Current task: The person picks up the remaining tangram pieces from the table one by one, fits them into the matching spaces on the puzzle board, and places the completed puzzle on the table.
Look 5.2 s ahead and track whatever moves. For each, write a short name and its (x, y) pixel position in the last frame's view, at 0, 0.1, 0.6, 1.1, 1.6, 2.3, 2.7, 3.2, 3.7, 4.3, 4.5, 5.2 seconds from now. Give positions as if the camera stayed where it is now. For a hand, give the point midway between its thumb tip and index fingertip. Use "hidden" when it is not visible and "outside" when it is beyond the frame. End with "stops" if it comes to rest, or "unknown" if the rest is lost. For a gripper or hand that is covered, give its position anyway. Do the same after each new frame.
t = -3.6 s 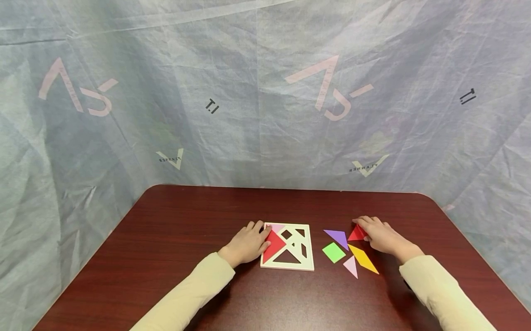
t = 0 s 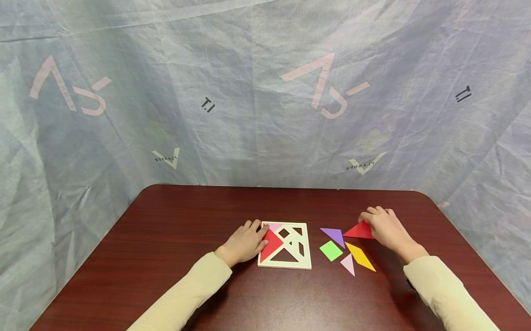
large red triangle piece: (361, 231) (361, 231) (357, 230) (348, 230) (337, 234) (316, 244) (308, 248) (296, 251) (288, 254) (283, 256) stops
right hand: (366, 224) (367, 224) (362, 223) (353, 223) (343, 226) (321, 235) (313, 238) (303, 242) (294, 244) (289, 245) stops

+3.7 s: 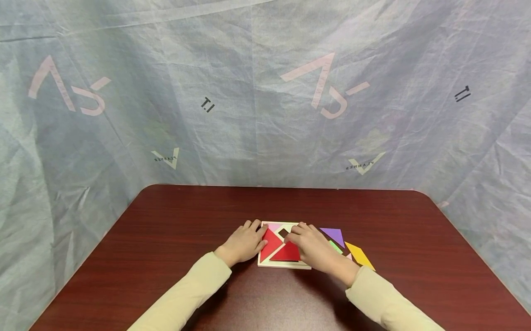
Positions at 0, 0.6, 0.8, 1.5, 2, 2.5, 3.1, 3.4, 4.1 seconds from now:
right hand: (294, 243) (289, 245) (287, 245) (284, 245) (283, 246) (284, 247) stops

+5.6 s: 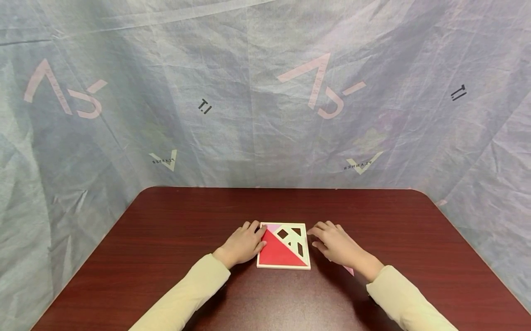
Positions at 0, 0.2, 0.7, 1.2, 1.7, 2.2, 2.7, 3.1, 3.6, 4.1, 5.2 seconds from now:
orange parallelogram piece: (359, 257) (359, 257) (359, 257) (359, 257) (359, 257) (359, 257) (359, 256) (359, 251) stops
right hand: (311, 240) (316, 239) (327, 239) (338, 240) (348, 245) (353, 250) (353, 254) (354, 250) stops

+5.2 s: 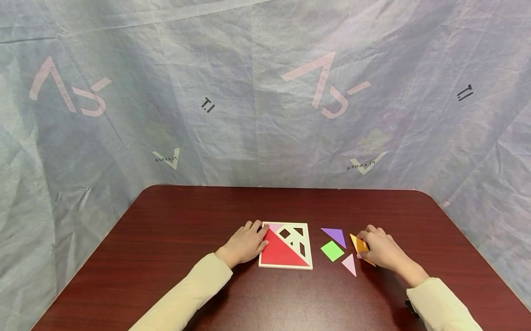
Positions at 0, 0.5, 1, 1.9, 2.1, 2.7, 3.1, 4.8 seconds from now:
orange parallelogram piece: (362, 248) (362, 248) (361, 248) (358, 247) (357, 246) (349, 242) (340, 239) (310, 240)
right hand: (359, 250) (358, 248) (358, 247) (358, 242) (357, 241) (348, 234) (340, 231) (311, 231)

